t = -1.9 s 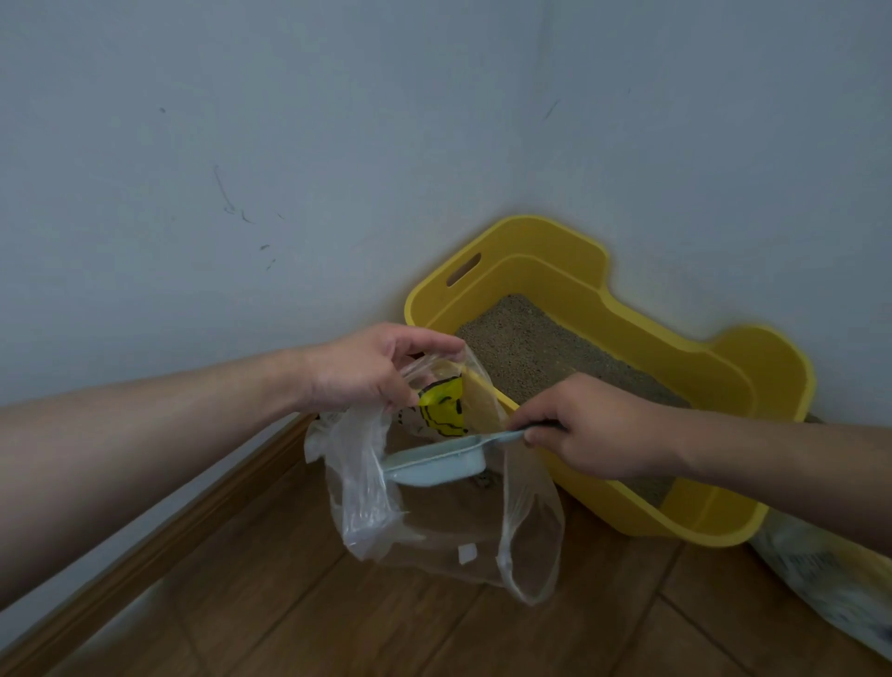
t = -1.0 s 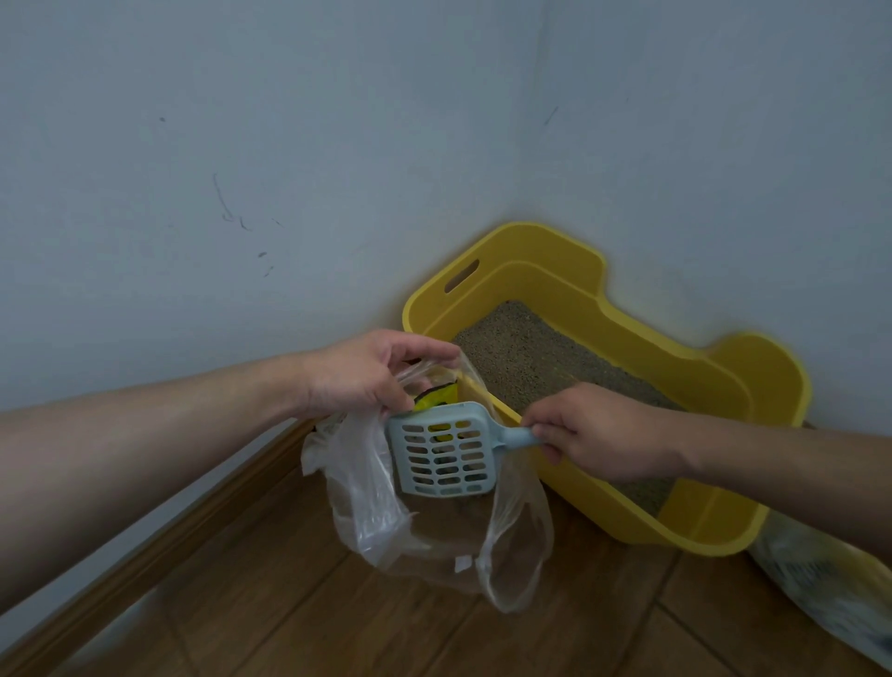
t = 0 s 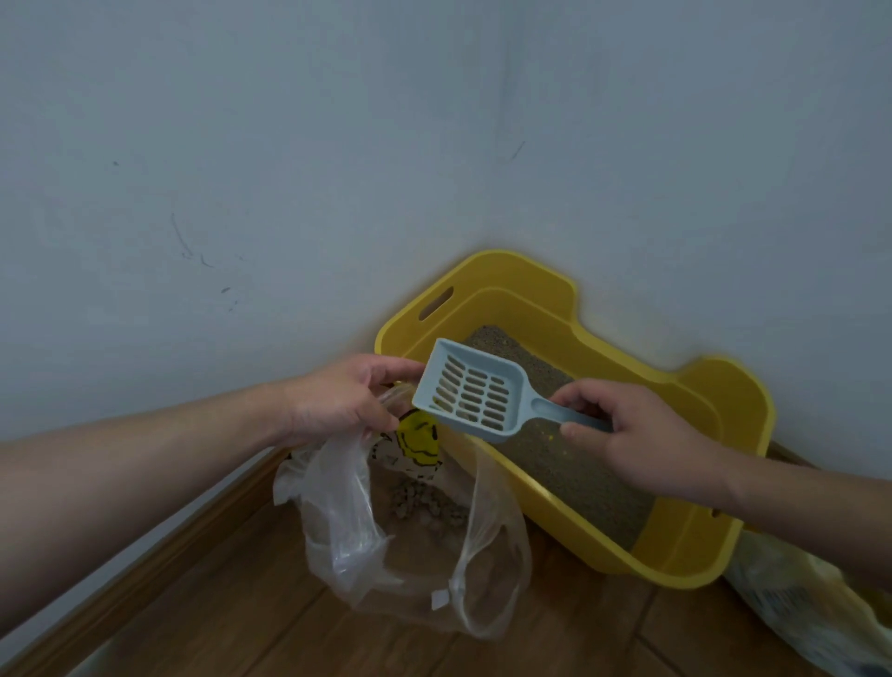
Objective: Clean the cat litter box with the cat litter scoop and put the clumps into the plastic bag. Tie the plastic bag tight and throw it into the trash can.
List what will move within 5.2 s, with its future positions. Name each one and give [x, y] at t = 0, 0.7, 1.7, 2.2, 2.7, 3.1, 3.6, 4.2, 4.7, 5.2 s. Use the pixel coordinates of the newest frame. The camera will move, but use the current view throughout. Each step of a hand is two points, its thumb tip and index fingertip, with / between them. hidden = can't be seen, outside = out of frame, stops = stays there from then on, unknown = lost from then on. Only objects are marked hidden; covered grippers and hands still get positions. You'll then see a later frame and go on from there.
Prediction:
light blue litter scoop: [493, 396] [494, 347] [482, 366] [474, 385] stops
clear plastic bag with yellow smiley: [411, 516] [419, 490] [417, 491] [410, 504] [398, 531] [385, 533] [386, 522] [368, 542] [364, 534] [372, 485]
left hand: [393, 429]/[443, 371] [423, 418]/[463, 366] [419, 420]/[456, 368] [399, 424]/[440, 369] [382, 449]/[430, 389] [377, 453]/[427, 393] [376, 448]/[422, 386] [352, 514]/[389, 398] [244, 604]/[238, 562] [307, 457]/[301, 430]
right hand: [556, 422]/[544, 412] [522, 388]/[520, 388] [488, 403]/[493, 391] [492, 398]/[494, 378] [457, 505]/[445, 466] [454, 569]/[424, 518] [454, 545]/[461, 544] [459, 446]/[471, 453] [457, 409]/[463, 420] [444, 418]/[449, 428]

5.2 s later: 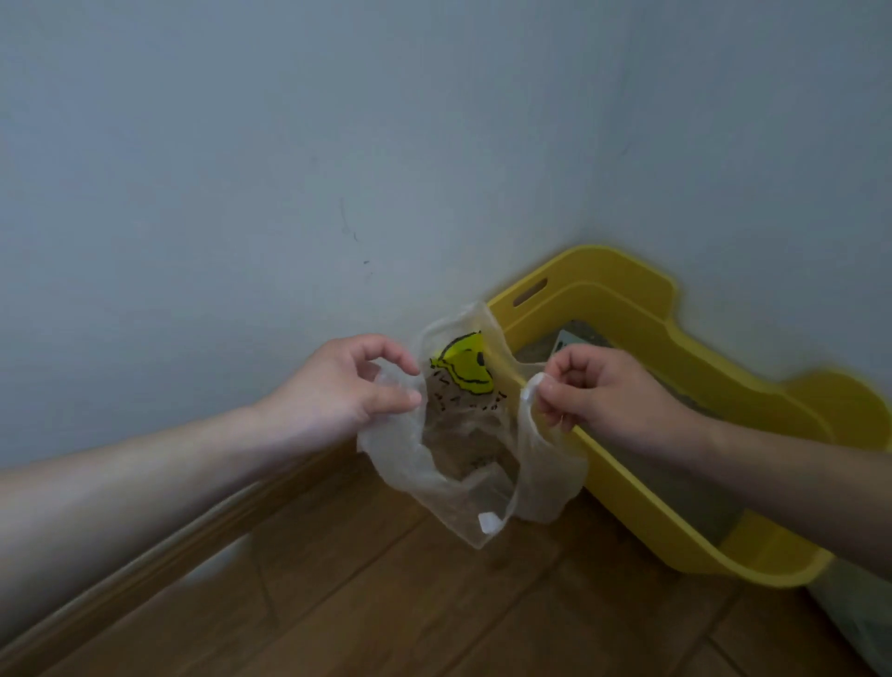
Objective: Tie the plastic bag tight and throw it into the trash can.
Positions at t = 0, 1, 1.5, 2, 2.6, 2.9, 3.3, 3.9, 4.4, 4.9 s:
clear plastic bag with yellow smiley: [471, 433] [486, 390] [493, 410] [500, 435] [500, 428] [501, 431] [492, 423] [479, 434] [489, 439] [493, 437]
left hand: [423, 401]/[419, 379] [503, 327]/[522, 264] [537, 325]/[529, 322] [546, 295]/[505, 326] [522, 352]/[492, 336] [521, 351]/[517, 341] [511, 347]/[502, 336] [518, 351]/[514, 333] [524, 348]/[522, 334] [522, 363]/[535, 341]
right hand: [537, 387]/[540, 395] [529, 312]/[523, 346] [511, 317]/[507, 343] [513, 329]/[522, 328] [537, 313]/[545, 329] [514, 324]/[529, 329] [526, 343]/[535, 331] [519, 341]/[494, 338] [519, 344]/[518, 320] [528, 345]/[519, 345]

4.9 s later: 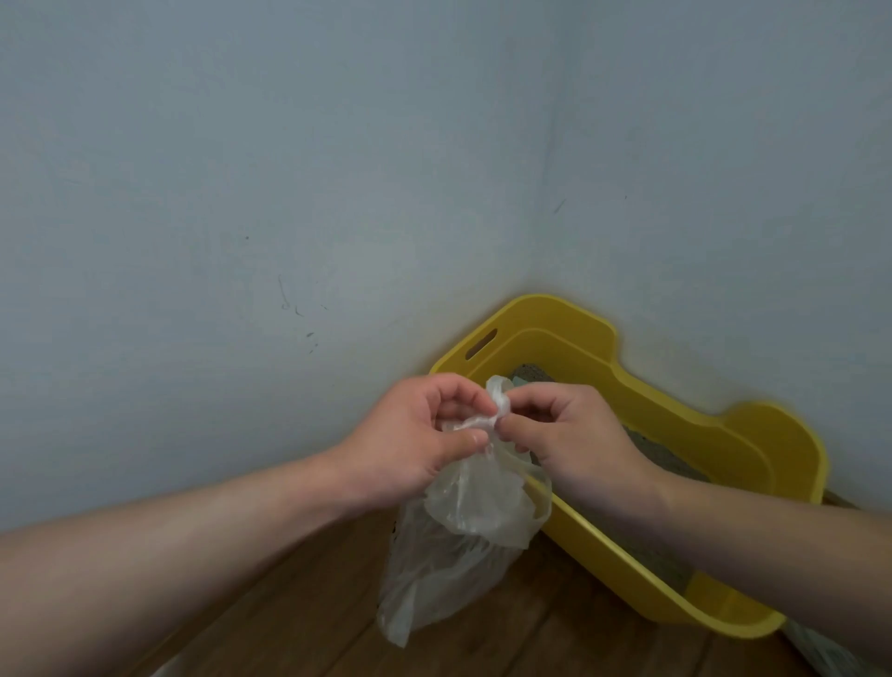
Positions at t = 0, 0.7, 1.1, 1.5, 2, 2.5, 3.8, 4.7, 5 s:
clear plastic bag with yellow smiley: [463, 523] [463, 504] [471, 488] [486, 470] [491, 472] [485, 486] [511, 501] [473, 411] [460, 316]
left hand: [486, 437]/[498, 414] [466, 394]/[447, 401] [420, 364]/[402, 387] [390, 381]/[376, 407] [381, 387]/[366, 413] [397, 358]/[385, 383] [525, 388]/[539, 356] [501, 479]/[453, 371] [490, 427]/[415, 290]
right hand: [490, 417]/[482, 418] [512, 386]/[505, 395] [594, 366]/[591, 378] [661, 377]/[656, 389] [675, 380]/[670, 393] [669, 389]/[673, 395] [534, 367]/[538, 345] [460, 282]/[480, 256] [443, 141]/[468, 95]

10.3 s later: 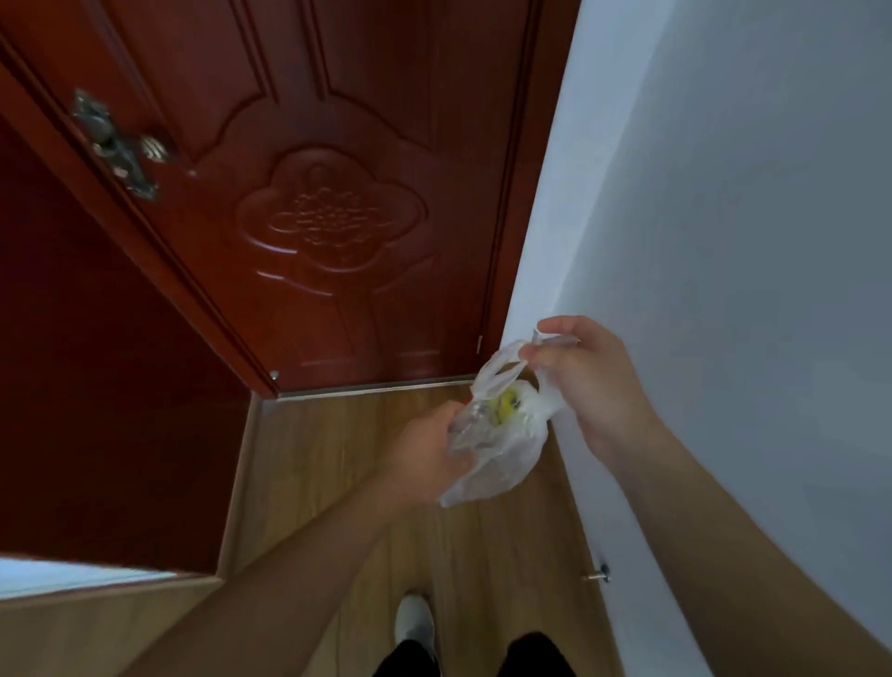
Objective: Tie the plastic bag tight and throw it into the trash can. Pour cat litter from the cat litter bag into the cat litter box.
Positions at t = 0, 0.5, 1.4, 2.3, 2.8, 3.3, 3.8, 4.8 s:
clear plastic bag with yellow smiley: [502, 433] [508, 382] [490, 424] [489, 435] [489, 435] [489, 435] hidden hidden
left hand: [480, 456]/[475, 426] [492, 363]/[493, 345] [493, 397]/[488, 392] [486, 360]/[484, 350] [494, 317]/[503, 303] [531, 347]/[551, 335] [632, 607]/[680, 592] unknown
right hand: [523, 348]/[533, 323] [528, 294]/[534, 285] [503, 372]/[509, 371] [514, 353]/[517, 359] [516, 336]/[538, 345] [565, 391]/[601, 403] outside unknown

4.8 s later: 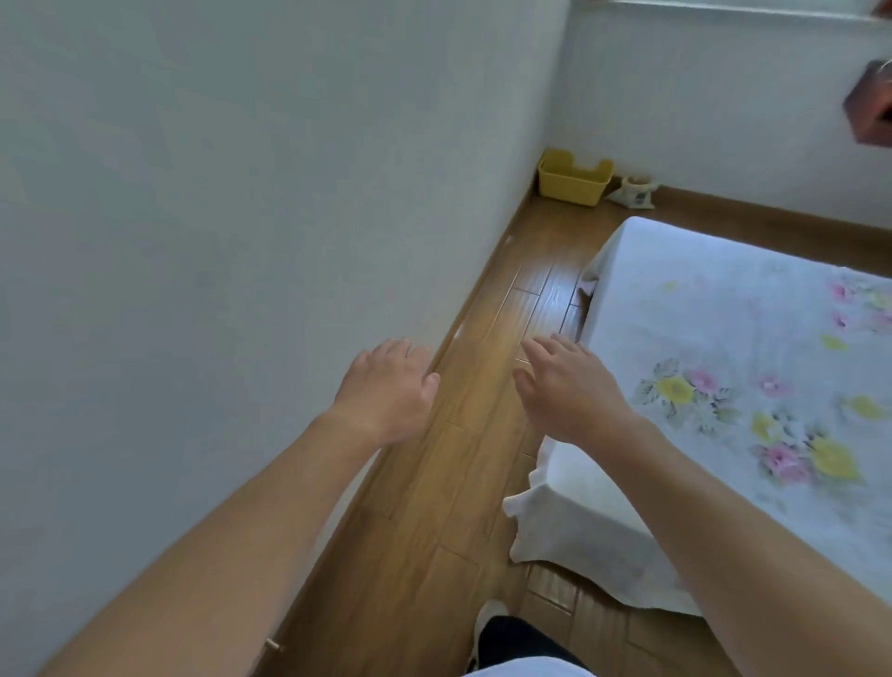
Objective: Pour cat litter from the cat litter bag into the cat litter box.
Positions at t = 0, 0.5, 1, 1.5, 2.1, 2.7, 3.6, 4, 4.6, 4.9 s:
left hand: [432, 371]/[424, 352] [468, 234]/[463, 229] [535, 150]/[531, 153] [570, 86]/[563, 94] [619, 45]/[617, 45] [650, 19]/[646, 21] [674, 56]/[669, 56] [648, 140]/[646, 138] [637, 183]/[631, 183] [633, 190]/[631, 186]
right hand: [520, 367]/[529, 367] [531, 240]/[539, 248] [587, 162]/[589, 173] [615, 93]/[618, 104] [657, 58]/[657, 70] [682, 28]/[684, 36] [693, 61]/[690, 67] [660, 143]/[657, 144] [649, 181]/[646, 181] [648, 182]/[646, 183]

